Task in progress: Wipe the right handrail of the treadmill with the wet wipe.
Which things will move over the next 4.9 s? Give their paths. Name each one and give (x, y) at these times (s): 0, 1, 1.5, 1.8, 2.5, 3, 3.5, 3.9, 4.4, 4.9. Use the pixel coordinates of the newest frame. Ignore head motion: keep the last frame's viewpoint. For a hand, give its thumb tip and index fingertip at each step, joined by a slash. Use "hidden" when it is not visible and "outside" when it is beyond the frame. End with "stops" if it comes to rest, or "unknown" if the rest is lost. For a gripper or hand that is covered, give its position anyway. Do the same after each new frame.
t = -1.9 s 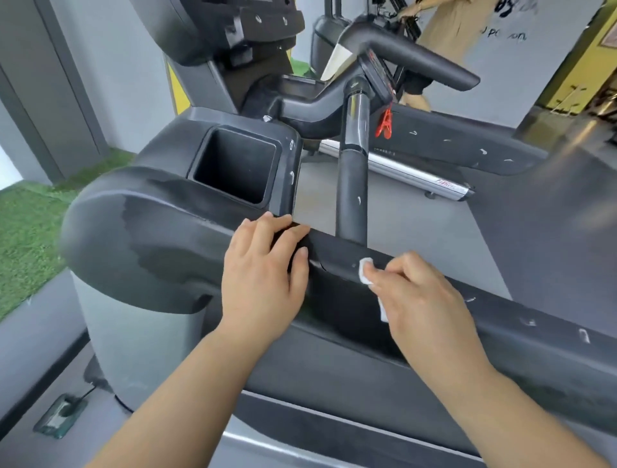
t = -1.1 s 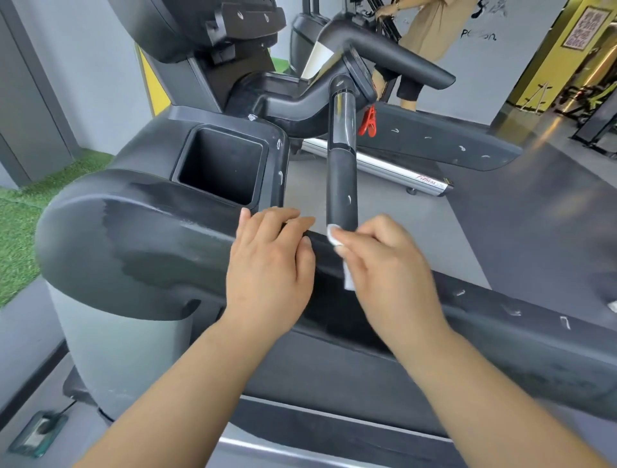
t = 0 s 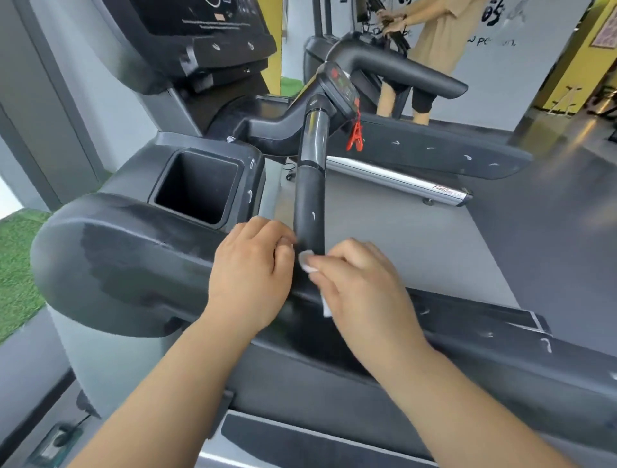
white wet wipe: (313, 274) (422, 313) (436, 329) (355, 281) (427, 313) (397, 295) (377, 288) (473, 299) (522, 323) (566, 354)
left hand: (278, 238)/(291, 242) (307, 257)/(324, 267) (320, 259)/(332, 267) (341, 267)/(352, 268) (369, 272)/(368, 285) (374, 270)/(371, 278) (367, 264)/(367, 276) (382, 270)/(382, 272) (434, 286)/(430, 285) (452, 298)/(441, 295)
right hand: (317, 275)/(315, 270) (429, 314)/(414, 300) (441, 329)/(434, 323) (358, 297)/(348, 294) (438, 331)/(430, 307) (410, 310)/(396, 297) (379, 308)/(371, 299) (477, 312)/(465, 308) (530, 334)/(514, 325) (582, 355)/(557, 344)

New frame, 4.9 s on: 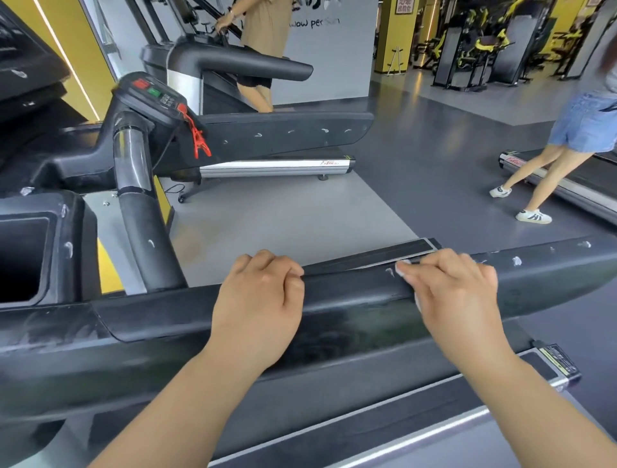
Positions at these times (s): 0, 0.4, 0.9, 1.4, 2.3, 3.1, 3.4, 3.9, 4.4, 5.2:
white wet wipe: (406, 273) (351, 275) (358, 269) (343, 271) (423, 258) (390, 270) (466, 263) (478, 254) (455, 257) (484, 262)
left hand: (290, 272)/(303, 267) (294, 270)/(301, 268) (326, 262)/(333, 259) (319, 259)/(328, 262) (316, 254)/(328, 264) (365, 253)/(365, 254) (367, 249)/(370, 257) (385, 243)/(386, 254) stops
right hand: (413, 269)/(400, 267) (358, 280)/(350, 277) (367, 274)/(360, 271) (351, 282)/(344, 282) (435, 265)/(422, 258) (397, 273)/(388, 268) (466, 249)/(455, 252) (487, 256)/(478, 257) (467, 258)/(458, 258) (479, 246)/(476, 255)

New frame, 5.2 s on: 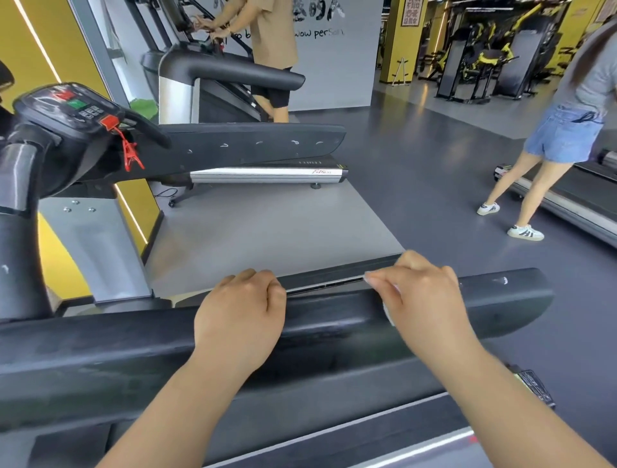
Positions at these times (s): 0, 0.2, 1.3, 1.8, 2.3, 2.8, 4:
white wet wipe: (381, 298) (322, 293) (350, 286) (425, 295) (442, 289) (408, 285) (440, 282)
left hand: (266, 274)/(276, 284) (302, 278)/(308, 289) (337, 276)/(336, 280) (335, 284)/(334, 282) (343, 279)/(334, 283) (359, 273)/(361, 279) (379, 269)/(381, 278)
right hand: (377, 279)/(373, 289) (334, 292)/(324, 300) (358, 281)/(349, 288) (426, 275)/(410, 272) (439, 271)/(431, 278) (418, 281)/(405, 282) (451, 278)/(439, 278)

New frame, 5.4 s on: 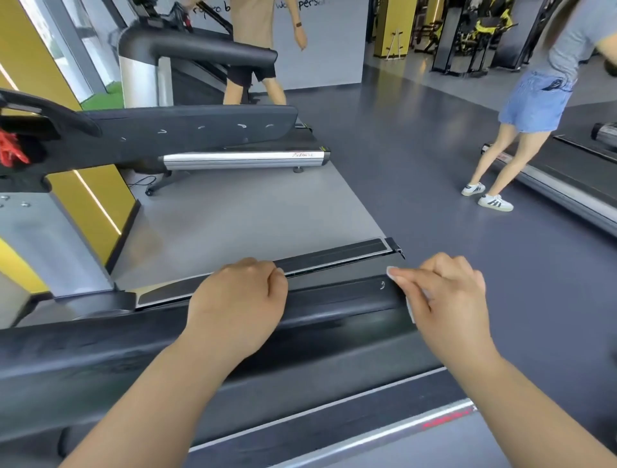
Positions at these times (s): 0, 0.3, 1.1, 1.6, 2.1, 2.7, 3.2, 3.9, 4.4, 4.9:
white wet wipe: (399, 287) (328, 288) (411, 274) (388, 282) (384, 280) (444, 287) (436, 272) (355, 266) (363, 227) (356, 241)
left hand: (274, 258)/(276, 279) (309, 259)/(311, 275) (302, 260)/(300, 274) (292, 262)/(293, 278) (354, 254)/(348, 268) (361, 261)/(339, 280) (362, 270)/(344, 282) (366, 272)/(349, 283) (339, 227)/(355, 231) (347, 259)/(329, 271)
right hand: (404, 269)/(390, 270) (337, 283)/(328, 285) (416, 263)/(407, 267) (397, 277)/(384, 277) (390, 272)/(376, 272) (440, 271)/(423, 275) (420, 248)/(421, 257) (351, 271)/(330, 263) (350, 221)/(335, 229) (340, 238)/(341, 240)

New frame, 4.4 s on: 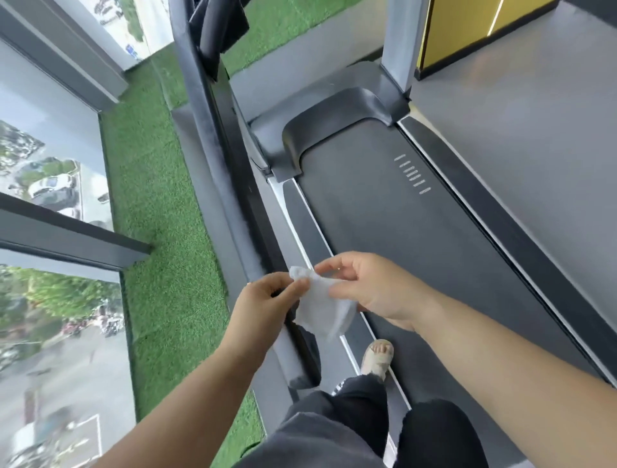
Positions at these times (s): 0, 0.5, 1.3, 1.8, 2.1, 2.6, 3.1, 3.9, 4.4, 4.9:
white wet wipe: (321, 303) (363, 304) (301, 306) (297, 290) (293, 285) (293, 281) (292, 286) (280, 251) (281, 248) (275, 244)
left hand: (308, 277)/(308, 294) (277, 290)/(270, 277) (262, 282)/(242, 265) (260, 284)/(243, 265) (259, 284)/(243, 265) (259, 285)/(243, 265) (233, 216)/(217, 214) (235, 207)/(225, 209) stops
right hand: (322, 287)/(310, 274) (359, 285)/(360, 287) (304, 326)/(295, 301) (298, 298)/(293, 281) (293, 292)/(290, 277) (293, 290)/(290, 276) (301, 311)/(286, 281) (282, 270)/(278, 249) (281, 256)/(280, 243) (276, 255)/(272, 238)

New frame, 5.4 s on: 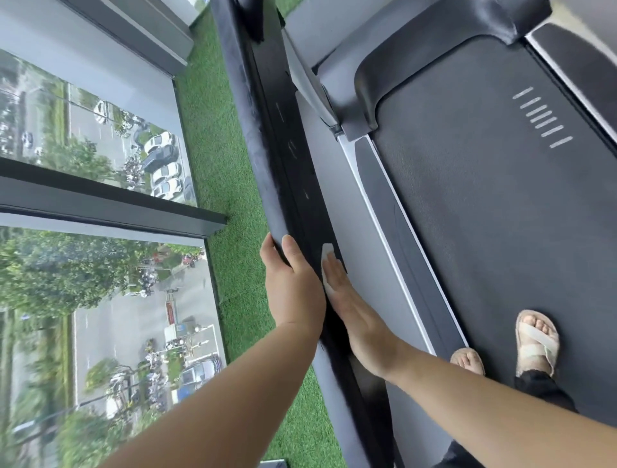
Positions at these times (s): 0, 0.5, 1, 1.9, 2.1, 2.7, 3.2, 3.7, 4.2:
white wet wipe: (328, 261) (333, 251) (335, 250) (320, 226) (311, 215) (317, 201) (299, 188) (315, 192) (300, 174)
left hand: (284, 236)/(269, 228) (284, 238)/(269, 229) (282, 240)/(270, 229) (281, 242)/(271, 229) (280, 242)/(271, 228) (277, 243)/(274, 234) (235, 161)/(246, 176) (246, 135)/(258, 148) (246, 134)/(257, 149)
right hand: (328, 287)/(324, 254) (331, 274)/(331, 245) (334, 268)/(335, 244) (318, 247)/(317, 219) (302, 237)/(309, 212) (298, 199)/(311, 199) (293, 216)/(297, 185) (304, 201)/(316, 187) (292, 191)/(301, 171)

